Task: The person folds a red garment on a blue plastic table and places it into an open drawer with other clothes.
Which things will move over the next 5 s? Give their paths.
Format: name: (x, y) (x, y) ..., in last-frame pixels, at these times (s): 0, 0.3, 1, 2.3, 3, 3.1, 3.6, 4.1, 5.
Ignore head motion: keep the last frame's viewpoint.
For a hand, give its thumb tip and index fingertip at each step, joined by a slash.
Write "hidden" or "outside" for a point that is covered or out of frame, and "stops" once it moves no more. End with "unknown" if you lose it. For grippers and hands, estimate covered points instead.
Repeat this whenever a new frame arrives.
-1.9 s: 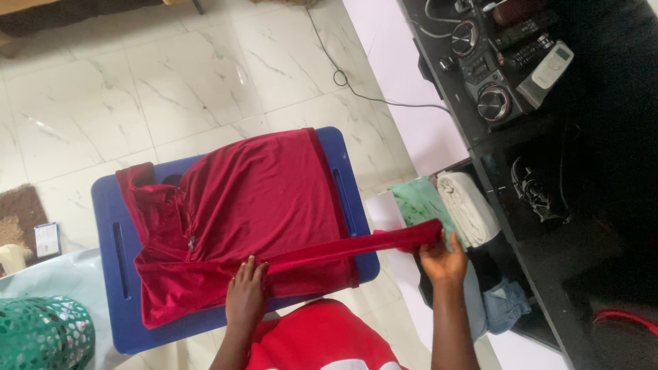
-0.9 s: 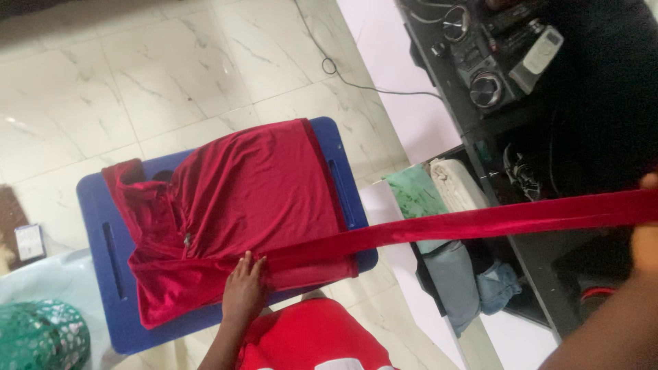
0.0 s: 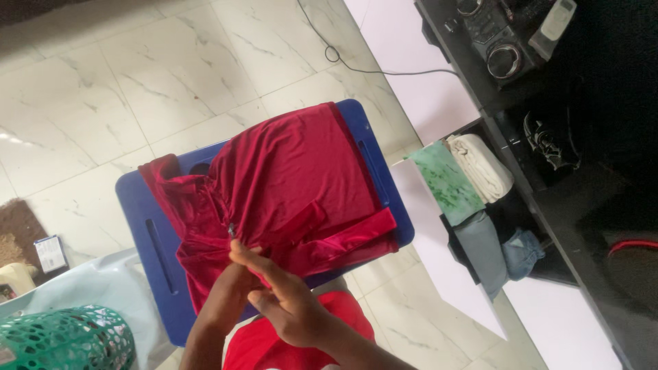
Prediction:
red velvet garment: (276, 203) (268, 204) (263, 206) (280, 204) (282, 206) (282, 207) (274, 207) (256, 211) (263, 206)
left hand: (243, 260)/(262, 254) (197, 268)/(213, 258) (168, 259)/(198, 266) (191, 294)/(193, 287) (154, 290)/(157, 283) (157, 289)/(162, 279) (162, 287)/(161, 280) (169, 298)/(165, 291) (193, 280)/(189, 289)
right hand: (252, 296)/(237, 250) (189, 312)/(163, 273) (159, 355)/(131, 308) (387, 229)/(384, 223) (389, 243)/(380, 232) (378, 238)/(371, 224) (304, 214)/(308, 213) (337, 179)/(339, 178) (407, 184)/(405, 182)

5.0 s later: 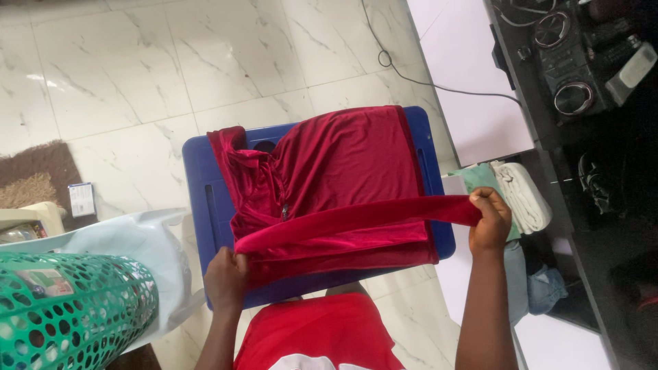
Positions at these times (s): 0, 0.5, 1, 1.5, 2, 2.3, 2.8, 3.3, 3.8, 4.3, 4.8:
red velvet garment: (325, 193) (325, 193) (323, 192) (324, 194) (328, 192) (331, 197) (333, 199) (340, 200) (334, 201) stops
left hand: (239, 252)/(233, 260) (260, 251)/(244, 246) (253, 257)/(251, 251) (260, 243)/(252, 248) (265, 245)/(254, 249) (264, 249)/(255, 250) (272, 256)/(261, 261) stops
right hand: (475, 199)/(474, 196) (480, 207)/(479, 204) (517, 215)/(515, 208) (506, 240)/(503, 237) (512, 230)/(511, 228) (503, 231)/(503, 230) (504, 226)/(507, 216) (477, 228)/(483, 217) (368, 247)/(373, 225) (419, 235)/(437, 228) (420, 231)/(426, 230)

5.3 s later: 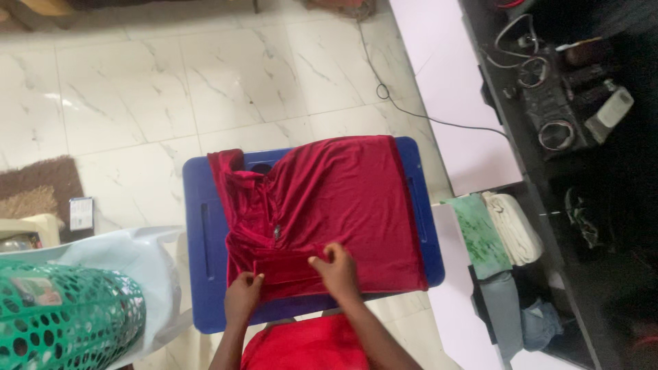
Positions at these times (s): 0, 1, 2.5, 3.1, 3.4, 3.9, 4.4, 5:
red velvet garment: (321, 216) (314, 217) (313, 219) (307, 217) (301, 221) (299, 210) (304, 213) (317, 203)
left hand: (261, 273)/(254, 276) (258, 273)/(246, 279) (237, 182)/(234, 179) (195, 184)/(185, 185) (119, 214)/(115, 213) (164, 186)/(162, 192) (124, 218)/(112, 231) (146, 209)/(141, 223)
right hand: (313, 257)/(327, 255) (304, 283)/(308, 255) (314, 185)/(316, 158) (319, 189)/(319, 162) (315, 190)/(315, 164) (262, 179)/(265, 150) (240, 168)/(247, 168) (237, 166)/(240, 179)

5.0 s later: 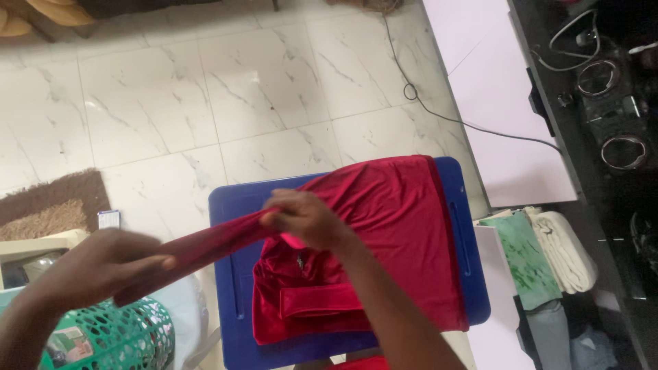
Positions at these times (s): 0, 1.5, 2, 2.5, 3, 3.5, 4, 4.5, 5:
red velvet garment: (355, 249) (416, 249) (391, 241) (367, 241) (359, 239) (359, 242) (355, 234) stops
left hand: (167, 264)/(162, 275) (261, 296)/(254, 295) (420, 266)/(413, 241) (331, 211)/(330, 194) (306, 194)/(299, 195) (296, 198)/(288, 200) (312, 199)/(303, 186) (324, 228)/(297, 199) (309, 222)/(282, 204)
right hand: (264, 218)/(268, 228) (537, 188)/(534, 172) (618, 222)/(597, 236) (527, 227)/(540, 215) (458, 214)/(457, 202) (492, 198)/(490, 207) (466, 200)/(466, 213) (478, 184)/(469, 183) (506, 179)/(499, 177)

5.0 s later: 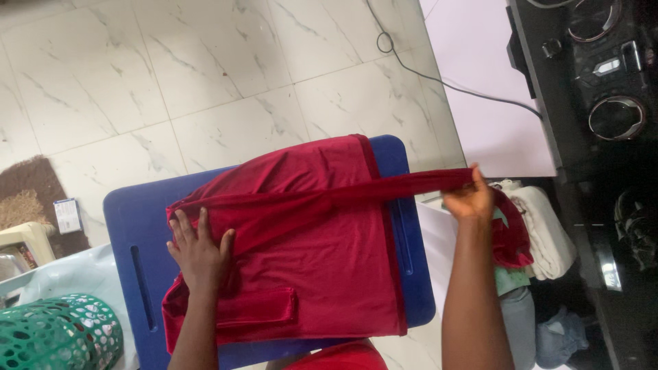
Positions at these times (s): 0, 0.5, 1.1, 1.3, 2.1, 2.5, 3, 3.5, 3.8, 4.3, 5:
red velvet garment: (288, 245) (291, 246) (293, 258) (292, 257) (295, 253) (288, 249) (303, 250) (305, 252) (292, 253) (281, 258) (280, 259)
left hand: (232, 231)/(202, 211) (232, 229)/(201, 208) (420, 233)/(426, 196) (444, 233)/(445, 215) (447, 217)/(446, 227) (405, 227)/(405, 219) (330, 215)/(332, 216) (265, 226)/(262, 220) (223, 220)/(213, 223) (197, 216)/(174, 206) (200, 247)/(195, 245)
right hand: (479, 169)/(473, 166) (648, 199)/(631, 169) (657, 209)/outside (655, 209)/outside (466, 233)/(436, 214) (518, 220)/(506, 205) outside (647, 205)/(634, 183) (631, 200)/(639, 177) (581, 185)/(602, 158) (565, 184)/(624, 160)

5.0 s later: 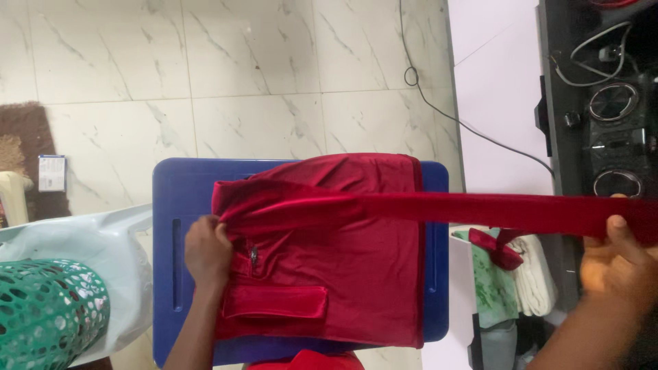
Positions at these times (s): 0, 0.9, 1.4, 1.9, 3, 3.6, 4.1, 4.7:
red velvet garment: (321, 249) (316, 245) (331, 245) (340, 245) (313, 255) (296, 255) (305, 246) (319, 242)
left hand: (223, 225)/(217, 223) (198, 187)/(188, 182) (288, 218)/(278, 192) (457, 242)/(455, 205) (279, 220)/(268, 187) (215, 229)/(203, 201) (203, 229)/(194, 206) (203, 221)/(194, 203)
right hand: (602, 219)/(646, 207) (539, 218)/(589, 201) (565, 208)/(603, 198) (483, 233)/(492, 204) (588, 185)/(593, 142) (400, 155)/(408, 105) (318, 183)/(363, 119) (363, 204)/(357, 186)

